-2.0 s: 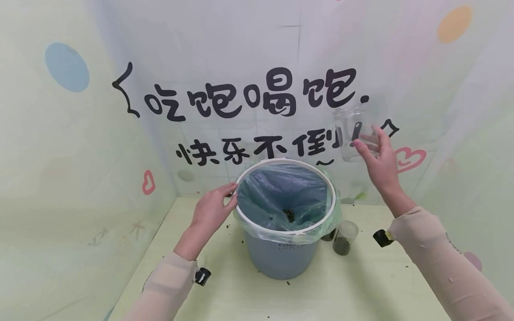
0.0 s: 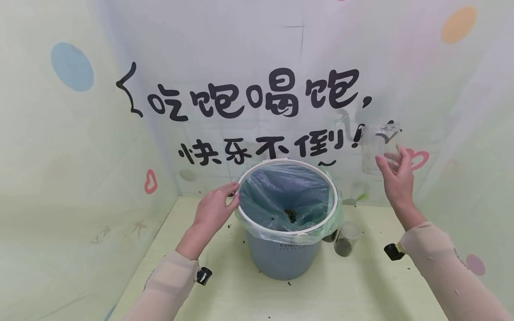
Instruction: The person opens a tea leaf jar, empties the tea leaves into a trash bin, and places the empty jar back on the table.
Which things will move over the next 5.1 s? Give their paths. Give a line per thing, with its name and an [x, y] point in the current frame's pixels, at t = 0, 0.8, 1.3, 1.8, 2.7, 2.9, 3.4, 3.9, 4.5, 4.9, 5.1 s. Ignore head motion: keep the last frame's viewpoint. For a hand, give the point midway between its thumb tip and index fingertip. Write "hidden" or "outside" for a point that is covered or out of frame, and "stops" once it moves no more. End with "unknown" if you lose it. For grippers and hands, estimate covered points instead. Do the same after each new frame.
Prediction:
wide empty clear jar: [381, 148] [387, 155] [389, 160] [391, 167] [395, 177] [395, 178] [395, 185] [393, 192] [387, 199] [385, 203] [385, 204]
right hand: [381, 149] [386, 156] [387, 161] [390, 167] [391, 176] [392, 179] [391, 184] [387, 192] [381, 199] [379, 204] [379, 205]

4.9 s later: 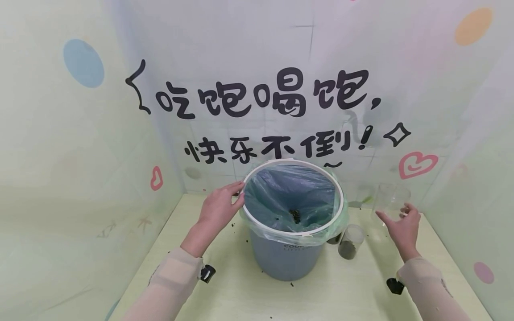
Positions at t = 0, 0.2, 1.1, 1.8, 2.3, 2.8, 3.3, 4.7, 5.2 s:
wide empty clear jar: [391, 206] [392, 207] [390, 220] [392, 231] stops
right hand: [385, 207] [385, 208] [385, 223] [390, 235] [394, 242] [387, 248] [372, 236] [343, 240] [343, 244]

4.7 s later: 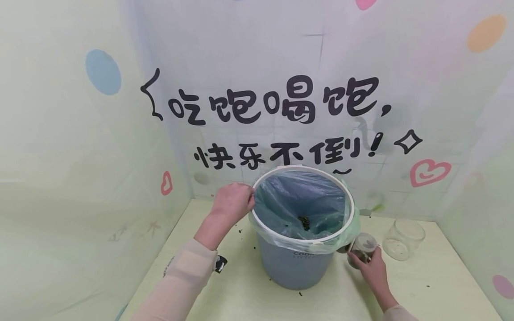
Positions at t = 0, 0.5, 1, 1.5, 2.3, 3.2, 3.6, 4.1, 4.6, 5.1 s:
slim clear jar of tea leaves: [361, 251] [361, 251] [361, 250] [360, 251] [364, 247] [375, 232] [376, 228] [375, 218] [376, 209] [377, 199]
small translucent jar lid: [365, 242] [366, 241] [366, 241] [365, 241] [368, 237] [380, 220] [383, 215] [380, 204] [381, 194] [381, 183]
right hand: [353, 248] [353, 251] [352, 253] [352, 254] [352, 252] [361, 236] [362, 232] [363, 223] [364, 212] [364, 201]

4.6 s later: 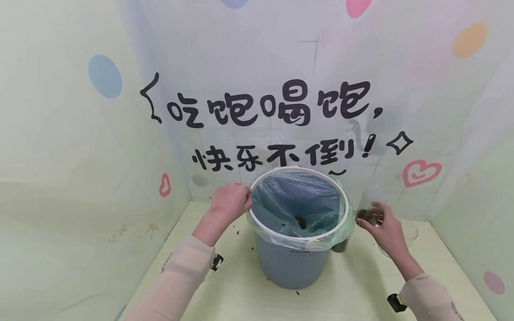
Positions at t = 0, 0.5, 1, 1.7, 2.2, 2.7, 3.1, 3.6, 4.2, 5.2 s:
slim clear jar of tea leaves: [370, 208] [370, 198] [370, 184] [353, 175] [338, 181] [331, 188] [328, 192] [326, 194] [324, 195] [318, 196]
small translucent jar lid: [374, 193] [374, 183] [370, 168] [347, 159] [324, 168] [313, 177] [308, 182] [306, 184] [305, 186] [299, 189]
left hand: [238, 201] [240, 199] [243, 195] [257, 184] [291, 176] [307, 177] [305, 178] [303, 180] [300, 179] [295, 188]
right hand: [358, 211] [358, 200] [358, 188] [340, 181] [330, 187] [325, 191] [319, 194] [318, 196] [316, 196] [314, 199]

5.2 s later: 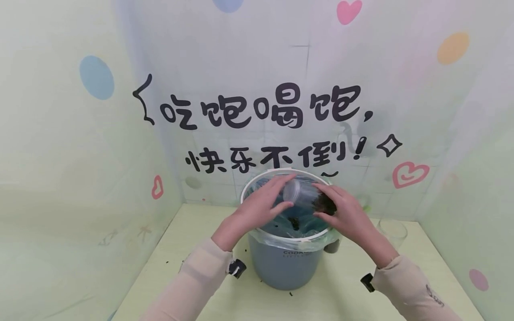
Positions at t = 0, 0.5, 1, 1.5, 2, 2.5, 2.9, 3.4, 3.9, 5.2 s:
small translucent jar lid: [292, 191] [291, 192] [290, 193] [290, 193] [291, 196] [291, 197] [291, 197] [285, 195] [281, 194] [252, 191]
left hand: [288, 189] [291, 195] [289, 191] [286, 191] [291, 197] [291, 197] [289, 196] [282, 196] [278, 194] [250, 187]

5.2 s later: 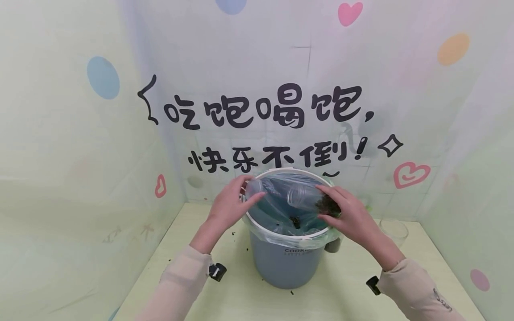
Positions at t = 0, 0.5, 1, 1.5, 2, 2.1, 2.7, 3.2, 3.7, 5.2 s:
small translucent jar lid: [254, 190] [238, 187] [221, 191] [207, 202] [197, 221] [195, 224] [183, 242] [175, 256] [175, 267] hidden
left hand: [252, 186] [237, 183] [219, 187] [205, 197] [195, 218] [193, 222] [179, 240] [170, 255] [168, 268] [179, 239]

